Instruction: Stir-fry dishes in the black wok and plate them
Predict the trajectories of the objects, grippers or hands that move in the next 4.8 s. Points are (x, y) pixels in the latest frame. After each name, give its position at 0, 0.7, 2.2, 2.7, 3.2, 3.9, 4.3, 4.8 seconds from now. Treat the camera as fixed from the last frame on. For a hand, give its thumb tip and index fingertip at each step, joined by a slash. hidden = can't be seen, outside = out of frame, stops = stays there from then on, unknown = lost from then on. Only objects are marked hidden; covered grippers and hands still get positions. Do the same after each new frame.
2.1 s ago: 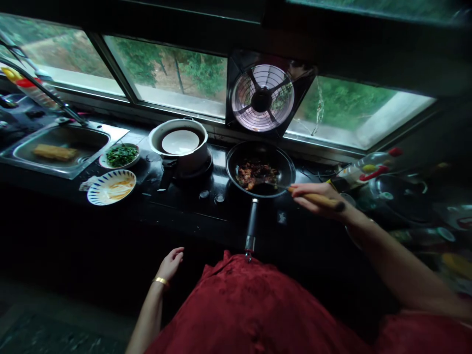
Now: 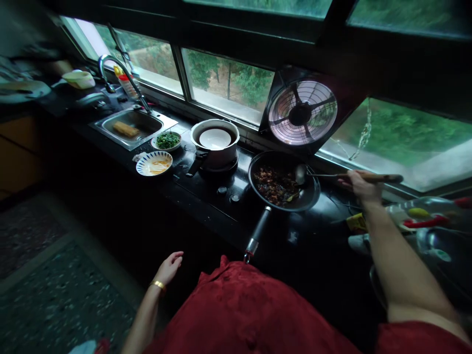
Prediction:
metal spatula with wooden handle: (347, 177) hidden (346, 219) (327, 207) (312, 198) (307, 192) (319, 206) (305, 192)
left hand: (182, 256)/(183, 254) (187, 253)/(188, 249) (191, 239)/(193, 237) (191, 237)/(192, 236) (186, 240)/(188, 238) (190, 237)/(191, 235) stops

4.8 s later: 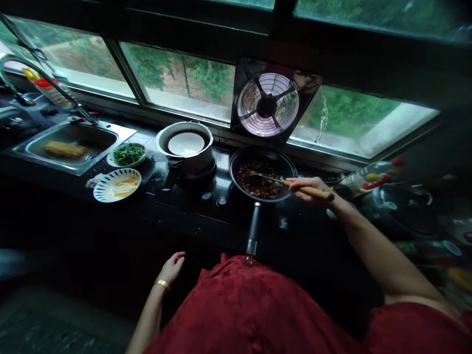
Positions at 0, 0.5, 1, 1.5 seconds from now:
metal spatula with wooden handle: (289, 184) (289, 181) (299, 183) (304, 183)
right hand: (292, 197)/(289, 195) (290, 189)/(288, 188) (294, 189)/(292, 187) (301, 187)/(301, 185)

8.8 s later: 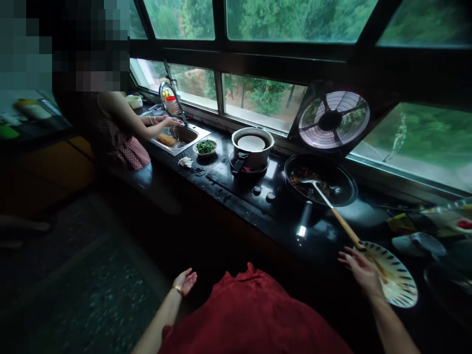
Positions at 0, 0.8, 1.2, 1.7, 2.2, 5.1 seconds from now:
metal spatula with wooden handle: (334, 211) (334, 211) (334, 211) (334, 211) (334, 211) (369, 175)
left hand: (193, 269)/(195, 265) (236, 163)/(239, 168) (233, 161)/(235, 167) (232, 160)/(233, 165) (230, 160)/(231, 165) (195, 279)/(196, 280)
right hand: (344, 255)/(344, 248) (328, 310)/(327, 309) (326, 302)/(325, 301) (327, 295)/(325, 293) (326, 292)/(326, 291) (382, 171)/(384, 172)

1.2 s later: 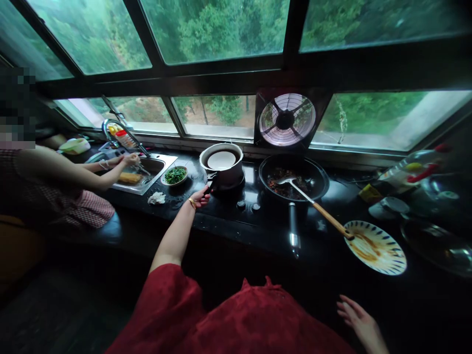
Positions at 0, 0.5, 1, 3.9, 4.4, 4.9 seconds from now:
metal spatula with wooden handle: (315, 205) (315, 205) (315, 205) (334, 161) (347, 186) (348, 165)
left hand: (208, 185)/(212, 191) (206, 184)/(209, 190) (204, 184)/(207, 190) (203, 336)/(205, 337) (206, 317)/(207, 315) (225, 276)/(226, 275)
right hand: (341, 301)/(339, 298) (339, 293)/(337, 289) (338, 291)/(337, 287) (342, 157)/(344, 158) (370, 194)/(359, 188) (351, 156)/(354, 157)

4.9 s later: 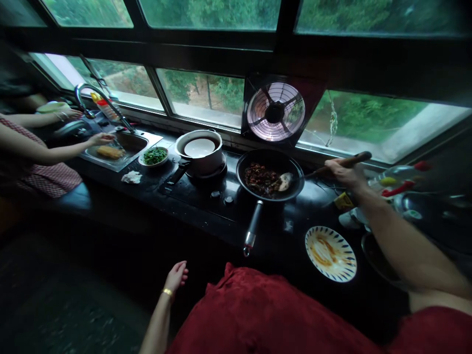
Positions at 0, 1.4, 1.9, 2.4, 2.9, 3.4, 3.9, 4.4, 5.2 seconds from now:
metal spatula with wooden handle: (323, 170) (300, 184) (285, 188) (286, 189) (286, 189) (310, 182) (321, 166) (296, 182) (305, 170)
left hand: (184, 263)/(186, 262) (183, 271)/(185, 273) (179, 281)/(182, 281) (184, 269)/(186, 270) (204, 242)/(204, 245) (232, 199)/(223, 198) (232, 199)/(228, 196) (224, 210)/(223, 202) (233, 235)/(235, 233)
right hand: (323, 162)/(326, 163) (311, 200)/(302, 192) (296, 204)/(289, 196) unknown

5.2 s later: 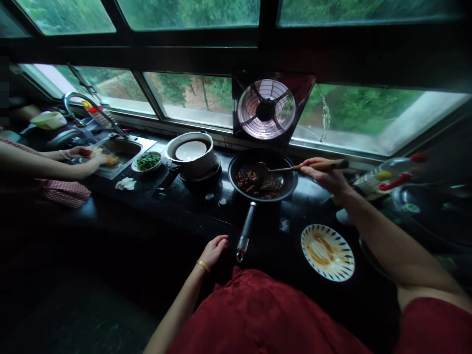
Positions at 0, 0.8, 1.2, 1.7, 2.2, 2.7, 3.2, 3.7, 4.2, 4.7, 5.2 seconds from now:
black wok: (263, 175) (261, 174) (261, 174) (286, 187) (316, 200) (335, 213) (340, 216) (342, 211) (339, 205) (338, 204) (329, 203)
metal spatula with wooden handle: (298, 168) (282, 195) (284, 216) (302, 212) (362, 249) (390, 274) (423, 289) (432, 277) (421, 295) (404, 276) (419, 289)
left hand: (227, 239)/(229, 237) (251, 223)/(255, 221) (245, 231)/(245, 229) (250, 254)/(251, 249) (274, 279)/(272, 271) (295, 295)/(290, 283) (301, 297)/(295, 284) (300, 298)/(295, 283) (302, 287)/(296, 275) (295, 293)/(289, 280) (289, 294)/(283, 281)
right hand: (300, 167)/(300, 168) (290, 213)/(281, 207) (296, 246)/(295, 236) (323, 246)/(319, 228) (398, 299)/(389, 271) (430, 324)/(413, 291) outside/(435, 302) outside/(458, 295) outside/(446, 312) (452, 331)/(423, 292) outside/(448, 310)

